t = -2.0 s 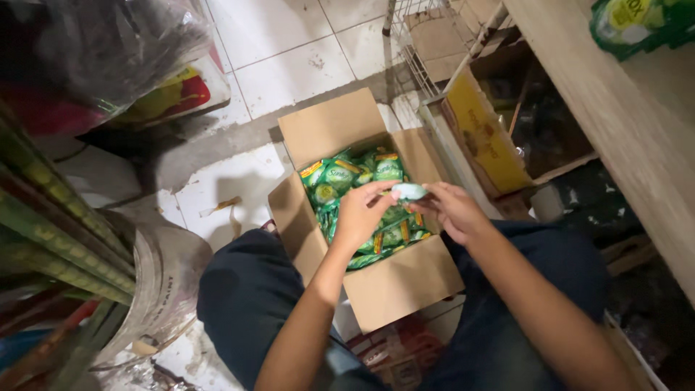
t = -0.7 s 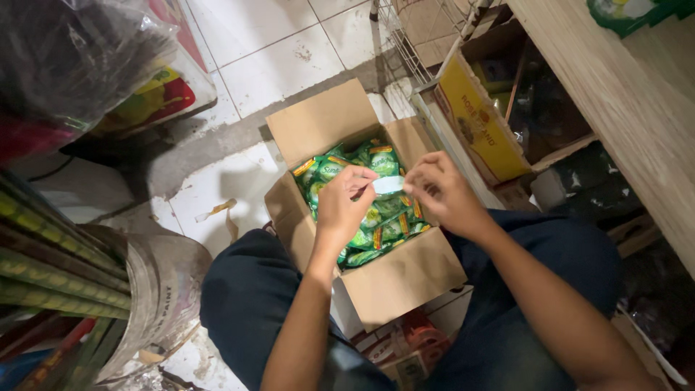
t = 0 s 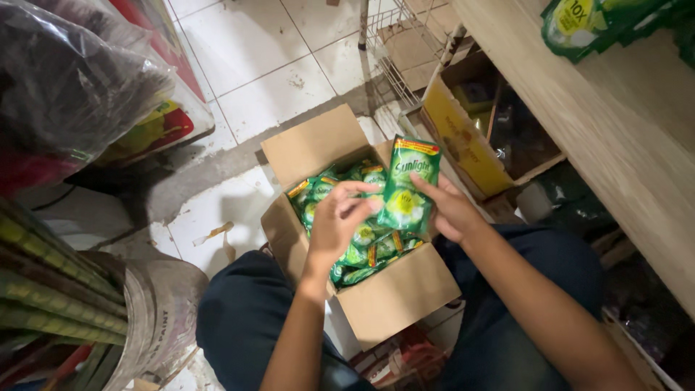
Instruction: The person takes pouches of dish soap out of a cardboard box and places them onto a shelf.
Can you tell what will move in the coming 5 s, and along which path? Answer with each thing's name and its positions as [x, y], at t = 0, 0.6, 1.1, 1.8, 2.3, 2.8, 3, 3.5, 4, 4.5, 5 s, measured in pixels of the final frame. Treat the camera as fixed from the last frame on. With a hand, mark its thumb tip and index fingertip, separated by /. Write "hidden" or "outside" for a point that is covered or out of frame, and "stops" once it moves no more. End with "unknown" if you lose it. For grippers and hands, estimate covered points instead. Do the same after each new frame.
green Sunlight dish soap pouch: [409, 185] [389, 203] [416, 192] outside outside outside stops
green Sunlight dish soap pouch: [367, 190] [367, 190] [367, 190] [367, 190] [367, 190] [367, 190] [367, 190] [367, 190] [362, 180] [359, 182] [348, 164]
left hand: [377, 206]/[373, 191] [380, 198]/[381, 195] [396, 194]/[394, 186] outside [685, 55]/[673, 17] [666, 71]/[651, 32] [572, 172]/[565, 131] [349, 210]/[341, 196] [358, 211]/[352, 185] [357, 214]/[351, 189] [333, 184]/[345, 186]
right hand: [416, 179]/[408, 172] [403, 203]/[398, 193] [441, 202]/[438, 198] outside outside outside outside [372, 224]/[371, 210] [371, 217]/[382, 194] [368, 200]/[369, 196] [377, 169]/[374, 168]

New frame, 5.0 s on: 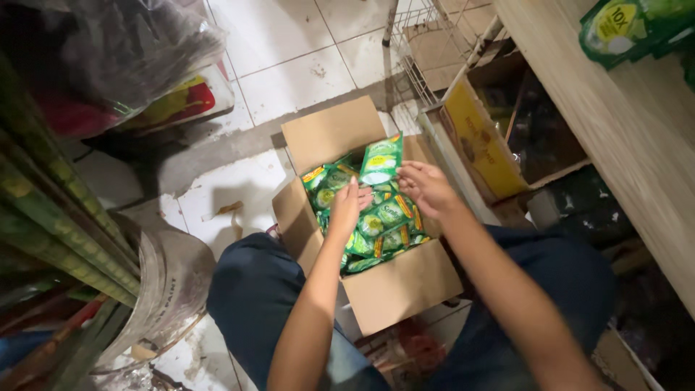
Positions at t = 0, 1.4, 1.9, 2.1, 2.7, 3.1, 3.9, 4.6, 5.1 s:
green Sunlight dish soap pouch: [381, 162] [391, 169] [388, 170] [390, 170] [398, 174] [388, 187] [421, 178] outside outside
left hand: [354, 180]/[364, 184] [383, 187]/[381, 173] [384, 189]/[377, 171] [388, 193]/[377, 171] [392, 194]/[391, 183] [380, 181]/[381, 182] [403, 186]/[400, 180] outside outside
right hand: [403, 171]/[400, 169] [398, 196]/[401, 167] [410, 193]/[407, 165] [431, 191]/[422, 162] [422, 181]/[414, 177] [412, 193]/[406, 187] [452, 191]/[454, 186] outside outside

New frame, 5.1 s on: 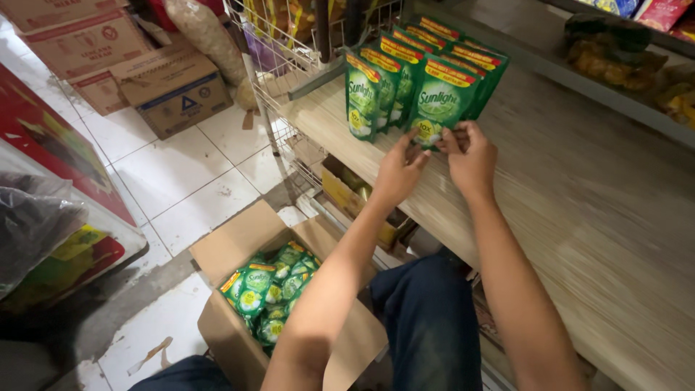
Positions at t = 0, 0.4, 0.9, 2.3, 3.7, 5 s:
green Sunlight dish soap pouch: hidden hidden hidden [277, 264] [244, 249] [245, 256]
left hand: [429, 153]/[416, 128] [361, 216]/[355, 188] [270, 286]/[266, 273] [287, 275]/[285, 273] [239, 252]/[245, 245] [239, 257]/[243, 259]
right hand: [445, 129]/[448, 129] [428, 147]/[458, 123] [291, 286]/[281, 265] [288, 276]/[283, 253] [266, 249]/[264, 246] [269, 252]/[268, 246]

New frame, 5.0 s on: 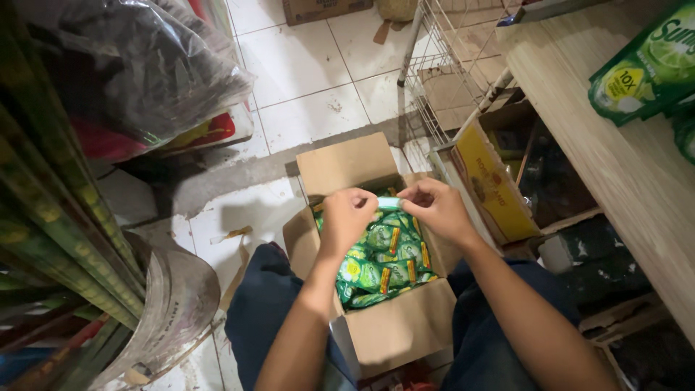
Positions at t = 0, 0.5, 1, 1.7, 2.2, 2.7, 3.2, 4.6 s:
green Sunlight dish soap pouch: [388, 203] [388, 188] [392, 177] [529, 169] outside outside outside outside
left hand: [372, 197]/[374, 199] [368, 177]/[381, 188] [377, 180]/[392, 179] [503, 164]/[498, 163] outside [688, 163]/[674, 125] [610, 199]/[617, 164] [371, 274]/[361, 261]
right hand: [402, 203]/[403, 197] [411, 189]/[409, 183] [411, 193]/[407, 188] [558, 208]/[545, 210] outside outside outside [380, 248]/[380, 237]

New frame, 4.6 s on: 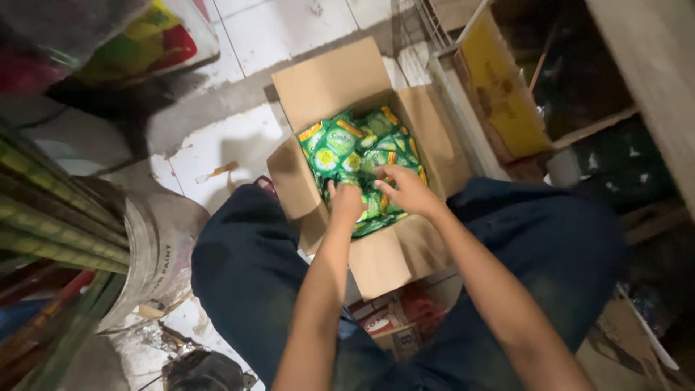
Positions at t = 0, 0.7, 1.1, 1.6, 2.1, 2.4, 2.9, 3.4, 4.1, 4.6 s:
green Sunlight dish soap pouch: [358, 187] [408, 164] [406, 152] [419, 135] [438, 141] [435, 140] [587, 111] outside outside outside
left hand: [369, 208]/[357, 196] [400, 147]/[407, 148] [387, 142]/[399, 148] [405, 160]/[398, 164] [418, 161]/[413, 161] [411, 149]/[405, 153] [537, 106]/[533, 101] outside [609, 98]/[607, 70] [390, 199]/[381, 186]
right hand: [376, 182]/[375, 170] [423, 178]/[421, 150] [429, 154]/[426, 143] [454, 137]/[437, 139] [463, 141]/[455, 132] [454, 156]/[449, 147] [604, 159]/[590, 156] outside outside [410, 191]/[407, 164]

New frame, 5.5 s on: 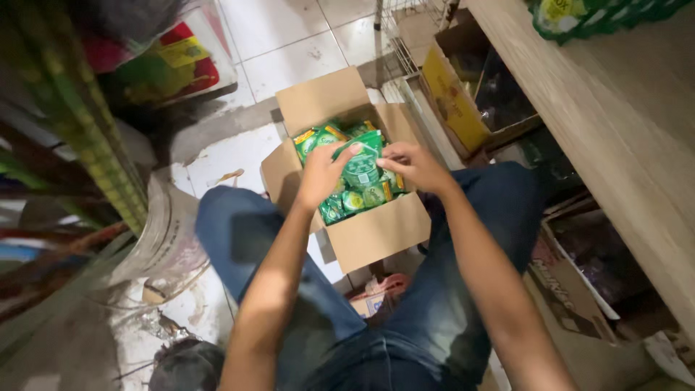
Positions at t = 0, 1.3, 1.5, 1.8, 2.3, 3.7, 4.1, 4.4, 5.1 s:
green Sunlight dish soap pouch: [362, 161] [454, 114] [476, 114] [498, 124] [549, 192] outside outside outside outside
left hand: [356, 149]/[352, 153] [453, 84]/[456, 77] [480, 103]/[476, 109] [503, 121]/[494, 120] [550, 207]/[543, 191] outside outside outside [694, 63]/outside
right hand: [380, 166]/[379, 159] [479, 133]/[476, 129] [504, 131]/[498, 129] [526, 142]/[522, 139] [575, 211]/[567, 209] outside outside outside outside

